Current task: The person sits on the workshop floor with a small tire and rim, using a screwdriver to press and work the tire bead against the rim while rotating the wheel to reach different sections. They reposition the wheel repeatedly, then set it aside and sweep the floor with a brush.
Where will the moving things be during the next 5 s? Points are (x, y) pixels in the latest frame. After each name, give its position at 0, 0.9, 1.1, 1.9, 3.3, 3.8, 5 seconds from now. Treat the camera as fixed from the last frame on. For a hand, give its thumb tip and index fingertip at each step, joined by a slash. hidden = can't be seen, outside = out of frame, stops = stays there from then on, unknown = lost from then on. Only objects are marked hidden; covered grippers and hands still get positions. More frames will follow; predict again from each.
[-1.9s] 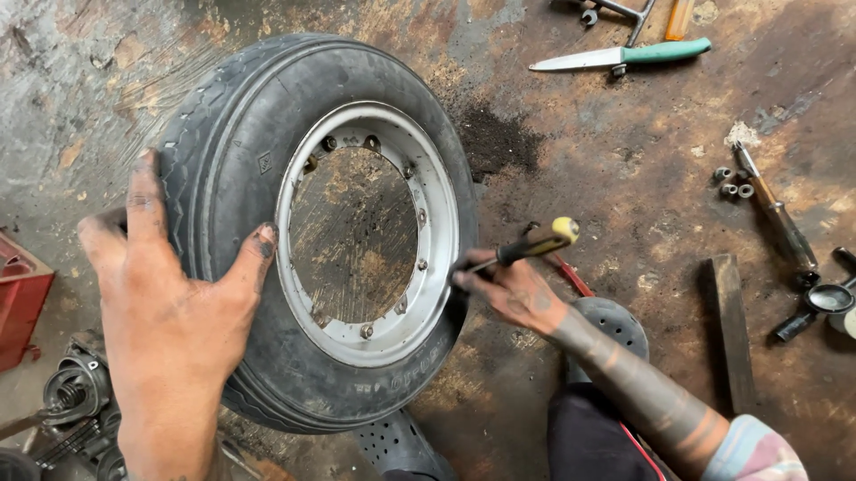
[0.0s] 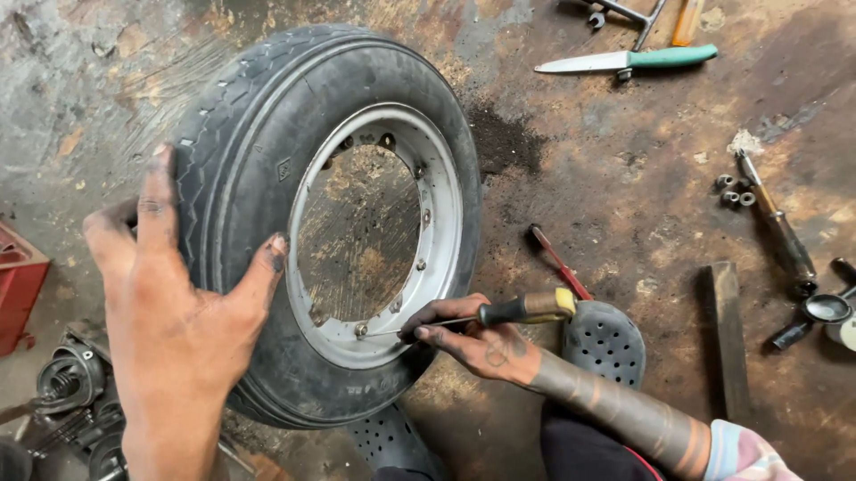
small black tire on silver rim: (334, 227) (340, 215) (336, 212) (335, 209) (332, 215) (330, 217) (354, 245)
yellow and black handled screwdriver: (481, 315) (425, 338) (420, 319) (410, 312) (418, 249) (456, 240) (378, 279)
left hand: (270, 249)/(158, 153) (259, 258)/(163, 158) (252, 253)/(157, 153) (245, 246)/(148, 149) (240, 250)/(140, 152) (235, 252)/(134, 159) (227, 242)/(152, 190)
right hand: (423, 339)/(407, 335) (362, 333)/(346, 325) (359, 323)/(345, 319) (346, 300)/(328, 289) (354, 236)/(336, 220) (381, 217)/(364, 203) (347, 252)/(331, 222)

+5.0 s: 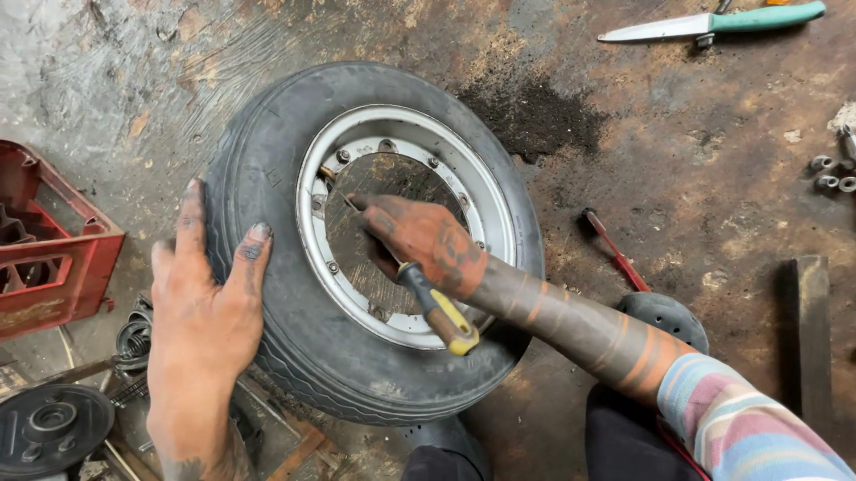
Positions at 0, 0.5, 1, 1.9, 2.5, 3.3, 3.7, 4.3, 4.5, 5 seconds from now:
yellow and black handled screwdriver: (405, 271) (404, 282) (401, 280) (402, 295) (399, 291) (403, 288) (402, 306) (398, 291) (397, 294) (401, 300)
left hand: (259, 238)/(192, 190) (259, 239)/(191, 200) (258, 240)/(189, 199) (262, 244)/(190, 204) (266, 245)/(195, 207) (267, 250)/(195, 210) stops
right hand: (375, 245)/(357, 215) (361, 251)/(367, 240) (366, 248)/(360, 229) (368, 270)/(363, 245) (367, 261)/(363, 240) (369, 259)/(364, 238) (362, 272)/(362, 252) stops

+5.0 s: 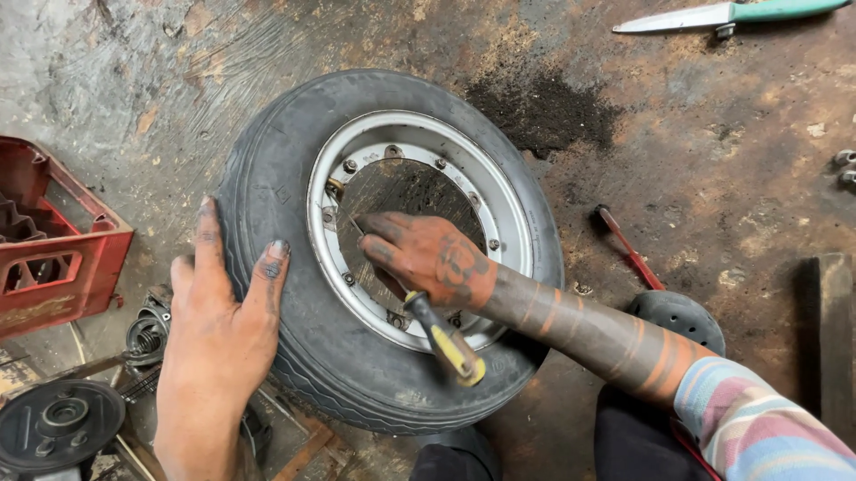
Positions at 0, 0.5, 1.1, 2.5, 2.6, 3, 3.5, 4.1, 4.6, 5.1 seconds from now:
small black tire on silver rim: (396, 244) (396, 245) (394, 246) (394, 231) (393, 231) stops
yellow and black handled screwdriver: (413, 298) (418, 291) (410, 295) (494, 219) (491, 218) (487, 218) (486, 219) (486, 227) (486, 220) (480, 223)
left hand: (281, 254)/(205, 209) (279, 254)/(204, 210) (278, 253)/(204, 212) (280, 287)/(213, 215) stops
right hand: (379, 269)/(373, 245) (377, 258)/(377, 247) (374, 260)/(370, 245) (420, 201)/(416, 195) (420, 199)/(416, 193) (416, 203)/(412, 198) (412, 198)/(412, 194) (417, 202)/(414, 195) (415, 199)/(412, 193) (409, 205)/(407, 200)

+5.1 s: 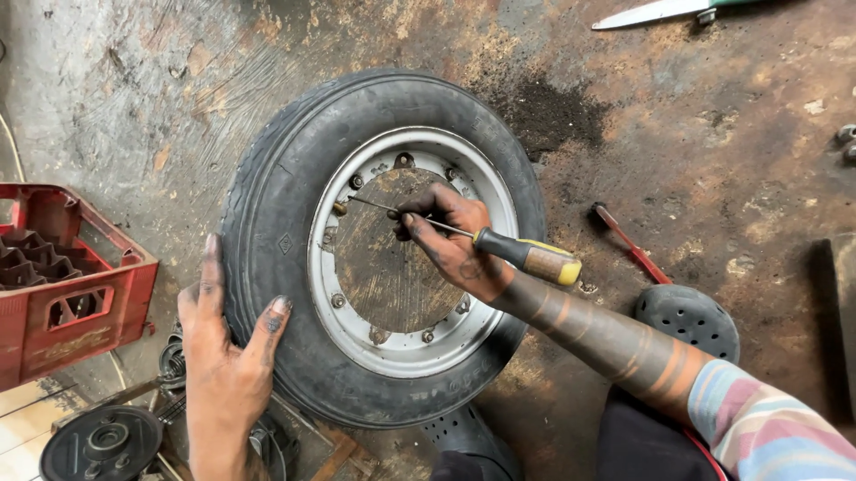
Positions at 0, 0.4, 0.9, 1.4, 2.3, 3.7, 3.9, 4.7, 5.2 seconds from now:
yellow and black handled screwdriver: (477, 238) (474, 240) (480, 196) (469, 159) (517, 164) (459, 181) (448, 187) (433, 204) (451, 185)
right hand: (407, 224)/(405, 219) (403, 224)/(400, 217) (405, 204)/(404, 201) (400, 186)/(394, 184) (438, 166)/(435, 162) (387, 190)/(384, 183) (383, 191)/(381, 186) (380, 194)/(381, 192) (386, 191)/(384, 190)

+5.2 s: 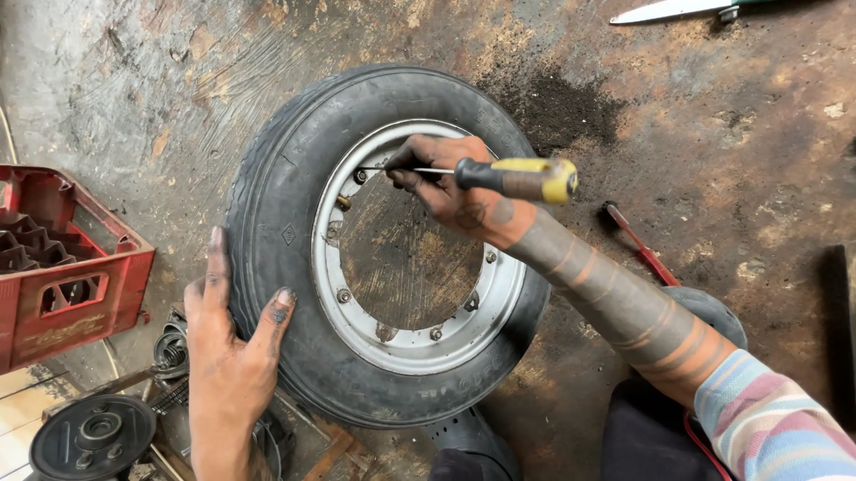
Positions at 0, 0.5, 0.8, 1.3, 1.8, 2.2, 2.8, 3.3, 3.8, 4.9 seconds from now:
yellow and black handled screwdriver: (460, 172) (455, 192) (455, 196) (457, 197) (457, 196) (463, 189) (477, 150) (477, 193) (499, 173) (493, 168)
right hand: (394, 178)/(392, 177) (397, 188)/(396, 183) (399, 198)/(397, 191) (396, 201)/(392, 195) (394, 198)/(393, 195) (399, 189)/(393, 185) (403, 175)/(403, 169) (406, 196)/(401, 183) (420, 177)/(417, 169) (415, 192)/(405, 183)

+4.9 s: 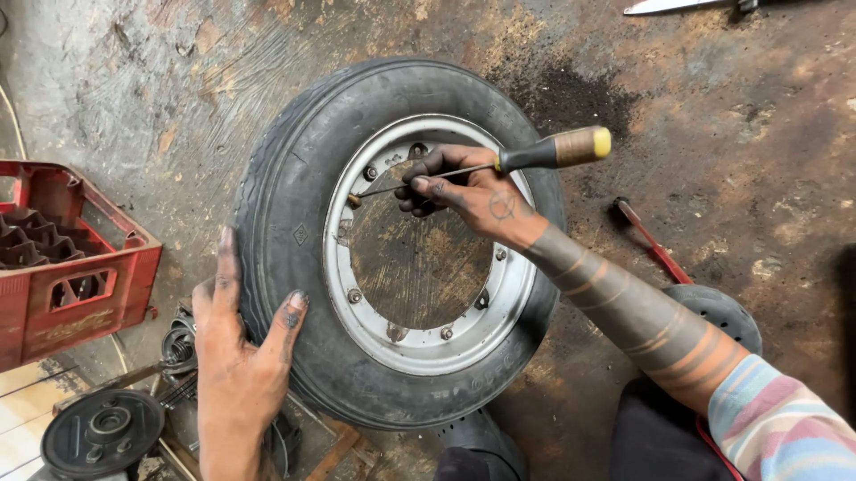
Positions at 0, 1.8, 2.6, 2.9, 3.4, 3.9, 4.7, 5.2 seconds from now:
small black tire on silver rim: (404, 244) (382, 246) (382, 247) (382, 247) (383, 251) (383, 250) (392, 248) (392, 248)
yellow and black handled screwdriver: (499, 162) (601, 224) (576, 219) (559, 286) (571, 328) (590, 320) (611, 319) (614, 305)
left hand: (298, 304)/(231, 239) (291, 304)/(222, 235) (295, 306)/(227, 240) (296, 307)/(229, 239) (298, 310)/(229, 244) (318, 322)/(240, 243) (318, 310)/(247, 240) (320, 309)/(248, 242)
right hand: (420, 184)/(410, 176) (535, 237)/(533, 227) (531, 239)/(530, 223) (516, 294)/(514, 278) (509, 329)/(501, 321) (524, 317)/(522, 308) (540, 321)/(535, 312) (541, 314)/(540, 316)

